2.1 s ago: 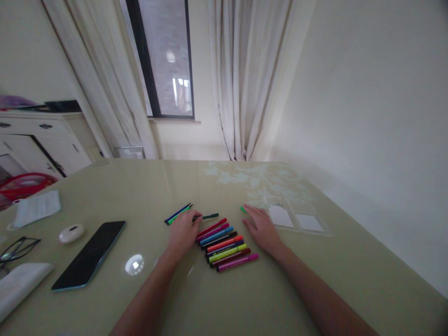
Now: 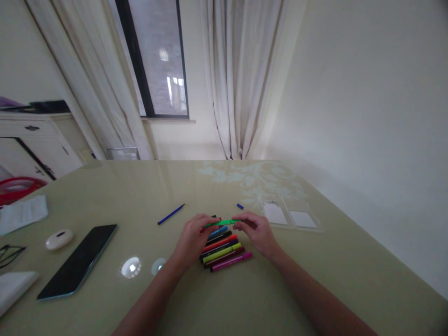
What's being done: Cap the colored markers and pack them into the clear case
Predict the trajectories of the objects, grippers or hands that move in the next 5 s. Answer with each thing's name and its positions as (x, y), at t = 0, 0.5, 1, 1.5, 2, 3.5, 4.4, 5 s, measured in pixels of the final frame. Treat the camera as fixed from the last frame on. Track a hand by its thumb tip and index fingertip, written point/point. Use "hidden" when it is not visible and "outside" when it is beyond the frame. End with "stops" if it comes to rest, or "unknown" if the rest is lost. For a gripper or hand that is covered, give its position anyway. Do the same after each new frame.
bright green marker: (218, 224) (195, 216) (187, 211) stops
green marker cap: (230, 222) (204, 212) (199, 204) stops
dark blue marker: (171, 214) (171, 214) (175, 212) (216, 219) (221, 221) (183, 212) stops
dark blue marker cap: (240, 206) (240, 206) (242, 215) (238, 213) (232, 219) (196, 206) stops
dark green marker: (200, 223) (200, 223) (200, 223) (200, 223) (200, 223) (200, 223) (196, 209) (188, 214)
orange marker: (220, 244) (220, 244) (220, 244) (220, 244) (220, 244) hidden (209, 215) (199, 222)
yellow marker: (223, 252) (223, 252) (223, 252) (223, 252) (223, 252) (237, 246) (213, 219) (206, 224)
brown marker: (226, 257) (226, 257) (226, 257) (226, 257) (226, 257) (237, 250) (208, 224) (217, 235)
pink marker: (232, 262) (232, 262) (232, 262) (232, 262) (232, 262) (243, 259) (212, 229) (206, 234)
clear plastic case: (290, 215) (290, 215) (290, 215) (290, 215) (290, 215) (289, 214) (251, 232) (256, 236)
left hand: (217, 224)/(222, 223) (190, 216)/(193, 217) (172, 212)/(172, 213) (211, 218)/(214, 216) (217, 222)/(219, 219) (244, 261)/(244, 232) (213, 225)/(207, 223) (227, 230)/(222, 230)
right hand: (234, 223)/(231, 221) (238, 220)/(237, 206) (241, 216)/(238, 216) (238, 216)/(237, 211) (236, 220)/(233, 217) (274, 204)/(277, 200) (241, 220)/(240, 222) (225, 230)/(222, 225)

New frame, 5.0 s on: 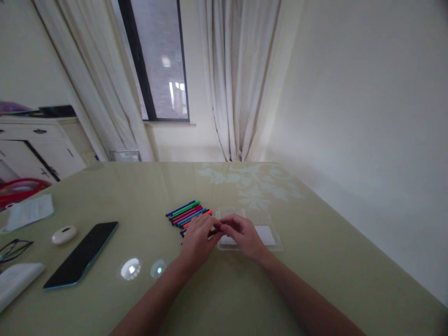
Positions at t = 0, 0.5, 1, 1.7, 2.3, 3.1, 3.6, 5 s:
brown marker: (214, 231) (241, 223) (233, 229) (235, 229) (232, 235) stops
pink marker: (202, 229) (194, 234) (194, 234) (194, 234) (194, 234) (218, 223) (232, 219) (238, 239)
clear plastic case: (250, 232) (254, 233) (259, 236) stops
left hand: (223, 228)/(218, 228) (229, 247)/(228, 229) (233, 257)/(239, 236) (233, 259)/(241, 234) (234, 259)/(239, 245) (220, 224)/(218, 228) (224, 228)/(226, 225) (235, 257)/(241, 242)
right hand: (221, 227)/(218, 223) (246, 202)/(248, 201) (234, 216)/(234, 209) (236, 213)/(236, 209) (234, 225)/(231, 223) (231, 217)/(229, 215) (244, 204)/(241, 203) (278, 225)/(232, 211)

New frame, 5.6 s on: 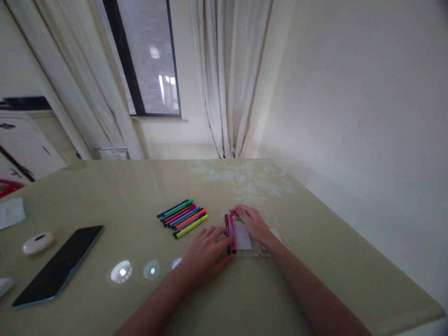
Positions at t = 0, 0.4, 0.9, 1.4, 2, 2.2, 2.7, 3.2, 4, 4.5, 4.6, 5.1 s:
dark purple marker: (190, 224) (190, 224) (190, 224) (190, 224) (190, 224) (190, 224) (190, 224) (190, 224) (198, 217) (219, 221) (221, 223) (242, 219)
yellow marker: (192, 227) (192, 227) (201, 220) (217, 222) (219, 226) (235, 217) (236, 231) (233, 231) (231, 235) stops
clear plastic case: (254, 234) (254, 235) (251, 235) (251, 235) (251, 235) (251, 235) (250, 233) (250, 234) (250, 234) (250, 234) (250, 234) (245, 235)
left hand: (231, 255)/(236, 240) (231, 256)/(234, 243) (196, 222)/(197, 222) (213, 224)/(211, 226) (218, 228)/(221, 225) (225, 239)/(227, 225) (229, 256)/(233, 242) (229, 256)/(238, 241) (192, 221)/(190, 222) (216, 225)/(214, 228) (220, 228)/(218, 230) (231, 261)/(229, 240)
right hand: (236, 205)/(229, 212) (231, 210)/(225, 218) (232, 210)/(229, 219) (224, 218)/(222, 216) (229, 211)/(227, 207) (241, 202)/(239, 199) (234, 212)/(230, 208) (231, 219)/(229, 218) (233, 215)/(231, 218) (225, 216)/(222, 218) (225, 214)/(222, 216) (243, 199)/(243, 198)

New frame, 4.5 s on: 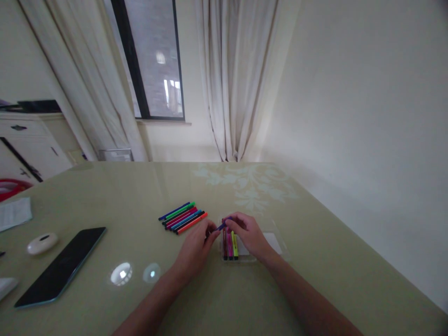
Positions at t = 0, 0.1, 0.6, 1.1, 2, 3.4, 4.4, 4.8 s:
orange marker: (192, 224) (192, 224) (192, 224) (192, 224) (200, 226) (236, 215) (236, 238) (234, 241)
dark purple marker: (221, 227) (223, 228) (244, 224) (231, 238) stops
left hand: (218, 230)/(215, 233) (221, 233)/(219, 235) (232, 268)/(230, 246) (229, 262)/(236, 242) (195, 226)/(192, 228) (218, 232)/(222, 227) (231, 260)/(240, 248) (207, 227)/(210, 225)
right hand: (226, 221)/(223, 223) (227, 219)/(224, 221) (245, 203)/(245, 202) (230, 224)/(228, 219) (233, 220)/(230, 223) (248, 203)/(244, 203) (237, 226)/(234, 220) (237, 221)/(235, 220)

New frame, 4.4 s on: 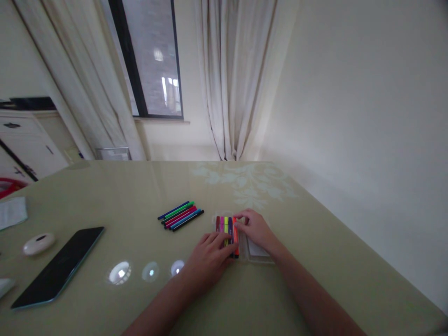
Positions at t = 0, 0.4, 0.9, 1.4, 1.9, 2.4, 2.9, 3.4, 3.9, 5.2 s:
magenta marker: (181, 218) (181, 218) (181, 218) (181, 218) (181, 218) (181, 218) (181, 218) (181, 218) (181, 218) (191, 211)
light blue marker: (185, 219) (185, 219) (185, 219) (185, 219) (185, 219) (185, 219) (195, 220) (217, 228) (253, 225) (237, 242)
black marker: (188, 220) (188, 220) (215, 226) (238, 226) (237, 239) stops
clear plastic case: (244, 239) (244, 239) (244, 239) (245, 239) (243, 239) (243, 239) (243, 239) (243, 239) (242, 240) (234, 239)
left hand: (230, 258)/(240, 246) (207, 225)/(209, 223) (211, 227)/(212, 227) (231, 255)/(233, 237) (230, 259)/(238, 241) (233, 258)/(238, 241) (189, 222)/(188, 223) (217, 229)/(218, 226) (233, 262)/(238, 241) (186, 218)/(187, 213)
right hand: (236, 224)/(233, 219) (237, 220)/(234, 218) (227, 219)/(224, 220) (243, 205)/(241, 202) (234, 221)/(232, 217) (235, 224)/(232, 222) (235, 218)/(232, 218) (226, 219)/(224, 219) (250, 206)/(246, 202) (235, 221)/(233, 217)

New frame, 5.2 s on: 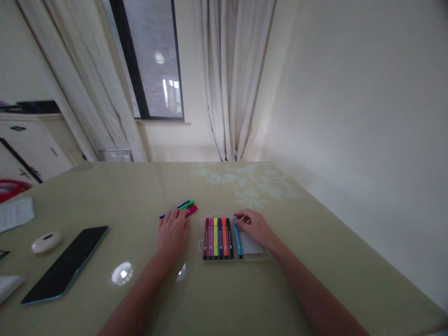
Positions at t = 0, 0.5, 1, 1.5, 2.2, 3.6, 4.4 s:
red marker: (191, 209) (191, 209) (191, 209) (191, 209) (191, 209) (192, 217) (222, 227)
magenta marker: (193, 211) (196, 222) (216, 229) (230, 225) (239, 235) (233, 238) (233, 238)
clear plastic case: (234, 238) (234, 238) (234, 238) (234, 238) (228, 238) (224, 237) (224, 237)
left hand: (187, 218)/(188, 213) (195, 222)/(193, 221) (220, 229)/(216, 227) (226, 239)/(226, 231) (232, 262)/(234, 235) (187, 221)/(185, 223) (220, 235)/(221, 231)
right hand: (236, 221)/(234, 217) (233, 220)/(230, 219) (224, 223)/(221, 225) (233, 213)/(230, 209) (236, 216)/(234, 213) (231, 220)/(230, 224) (229, 216)/(227, 211)

